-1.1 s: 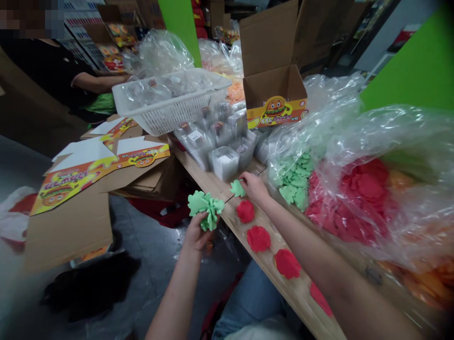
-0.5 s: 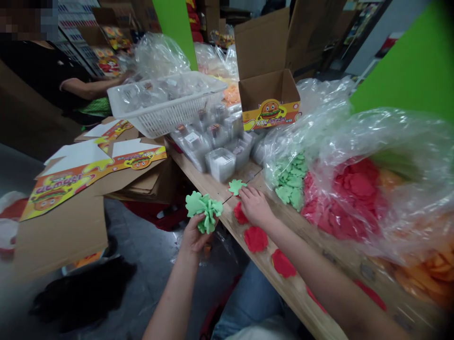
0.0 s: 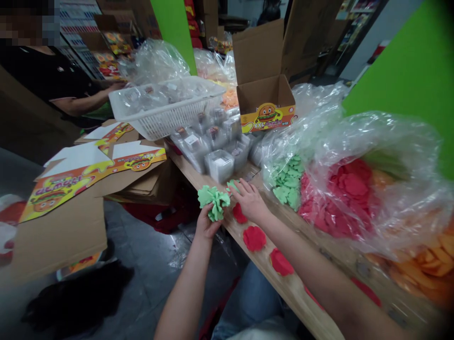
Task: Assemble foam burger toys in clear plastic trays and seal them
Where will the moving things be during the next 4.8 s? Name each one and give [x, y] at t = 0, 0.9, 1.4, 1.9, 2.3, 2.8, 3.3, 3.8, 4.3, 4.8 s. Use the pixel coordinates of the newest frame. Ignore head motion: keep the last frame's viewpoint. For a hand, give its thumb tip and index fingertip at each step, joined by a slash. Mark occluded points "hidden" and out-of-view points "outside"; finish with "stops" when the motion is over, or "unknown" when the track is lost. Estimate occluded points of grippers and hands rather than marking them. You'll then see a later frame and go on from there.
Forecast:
bunch of green foam lettuce pieces: [214, 201] [209, 226] [222, 237] [223, 234] [227, 226] [221, 231] [236, 238] [229, 263] [243, 270] [245, 261]
green foam lettuce piece: hidden [256, 212] [241, 211] [241, 208] [243, 211] stops
green foam lettuce piece: hidden hidden hidden hidden hidden hidden hidden [254, 236] [260, 237] [264, 236]
left hand: [215, 203]/[214, 198] [211, 232]/[210, 219] [222, 247]/[228, 215] [224, 243]/[229, 209] [226, 234]/[238, 206] [222, 237]/[232, 207] [242, 248]/[243, 229] [232, 273]/[236, 236] [239, 276]/[255, 235] [240, 268]/[259, 231]
right hand: [240, 199]/[230, 187] [255, 207]/[252, 208] [246, 208]/[243, 199] [246, 220]/[239, 212] [255, 215]/[244, 202] [260, 219]/[249, 205] [244, 230]/[241, 227] [257, 232]/[256, 234] [276, 251]/[267, 232] [280, 262]/[270, 244]

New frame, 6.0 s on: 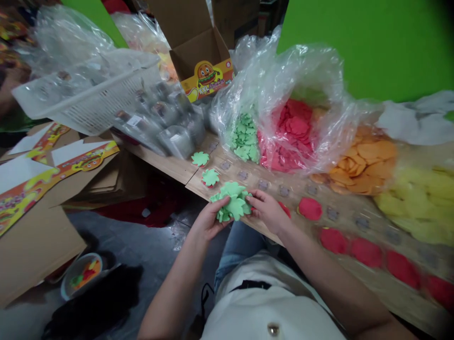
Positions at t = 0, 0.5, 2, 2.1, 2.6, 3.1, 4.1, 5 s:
bunch of green foam lettuce pieces: [231, 203] [229, 222] [269, 210] [257, 206] [265, 235] [269, 236] [297, 224] [299, 226]
green foam lettuce piece: hidden hidden [281, 208] [292, 205] [280, 208] stops
green foam lettuce piece: hidden hidden hidden hidden hidden hidden [306, 216] [312, 205]
left hand: [231, 199]/[233, 196] [232, 224]/[234, 201] [269, 205]/[268, 205] [258, 200]/[256, 200] [274, 237]/[279, 208] [273, 239]/[277, 206] [305, 217]/[297, 204] [299, 229]/[312, 211]
right hand: [245, 198]/[243, 197] [257, 213]/[250, 210] [292, 208]/[286, 206] [301, 204]/[294, 203] [295, 210]/[292, 199] [302, 229]/[294, 210] [316, 218]/[306, 217] [329, 224]/[325, 210]

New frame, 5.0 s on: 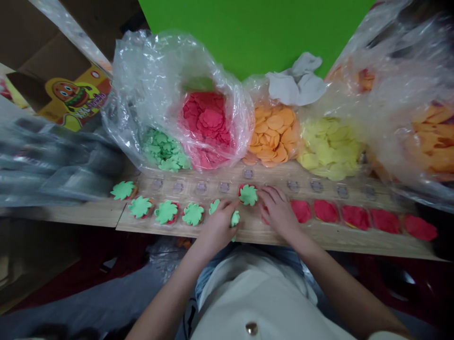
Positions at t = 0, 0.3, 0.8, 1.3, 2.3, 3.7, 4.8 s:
bunch of green foam lettuce pieces: [234, 221] [246, 224] [244, 223] [245, 210] [263, 228] [294, 200] hidden
green foam lettuce piece: hidden hidden hidden [257, 211] [275, 208] stops
green foam lettuce piece: hidden hidden hidden hidden hidden [309, 209] [299, 207]
left hand: [235, 224]/[242, 201] [236, 222]/[248, 201] [232, 219]/[245, 200] [251, 196]/[256, 194] [256, 221]/[271, 211] [290, 196]/[282, 193] [289, 221]/[301, 205]
right hand: [262, 205]/[256, 193] [265, 206]/[255, 193] [262, 213]/[249, 201] [262, 210]/[258, 207] [292, 223]/[286, 209] [325, 207]/[312, 206] [319, 226]/[311, 209]

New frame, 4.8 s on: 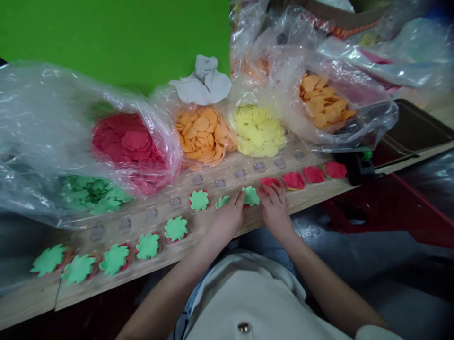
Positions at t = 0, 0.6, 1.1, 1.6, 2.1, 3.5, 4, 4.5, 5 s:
left hand: [241, 211]/[247, 192] [235, 209]/[240, 190] [237, 208]/[241, 190] [234, 210]/[242, 193] [245, 208]/[252, 200] [273, 210]/[273, 192] [156, 190]/[159, 185] [113, 209]/[110, 203] [129, 198]/[114, 190]
right hand: [267, 204]/[257, 191] [259, 208]/[256, 198] [255, 205]/[254, 203] [260, 207]/[256, 197] [264, 198]/[256, 187] [288, 199]/[279, 186] [206, 180]/[194, 174] [176, 202]/[163, 201] [200, 205]/[188, 202]

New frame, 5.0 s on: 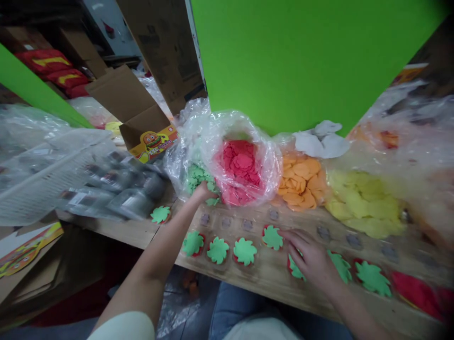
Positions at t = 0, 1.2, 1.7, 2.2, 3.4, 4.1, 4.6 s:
bunch of green foam lettuce pieces: hidden [192, 178] [240, 211] [314, 252] [388, 276] [436, 322] outside
green foam lettuce piece: hidden hidden [279, 221] outside [431, 286] stops
left hand: [219, 198]/[211, 187] [184, 175]/[185, 172] [234, 210]/[234, 208] [307, 243]/[308, 236] [380, 265]/[380, 260] [449, 311]/[430, 290] outside
right hand: [290, 245]/[279, 235] [258, 232]/[249, 224] [283, 214]/[280, 210] outside [446, 325]/[440, 305] outside outside

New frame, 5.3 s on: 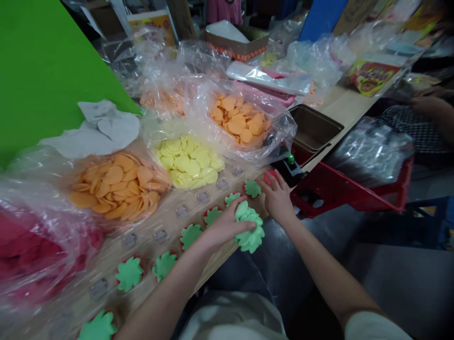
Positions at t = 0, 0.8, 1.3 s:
bunch of green foam lettuce pieces: [249, 229] [237, 213] [260, 217]
left hand: [258, 223]/[249, 197] [231, 201]/[240, 197] [265, 210]/[259, 196]
right hand: [264, 193]/[256, 184] [244, 215]/[244, 208] [276, 172]/[279, 167]

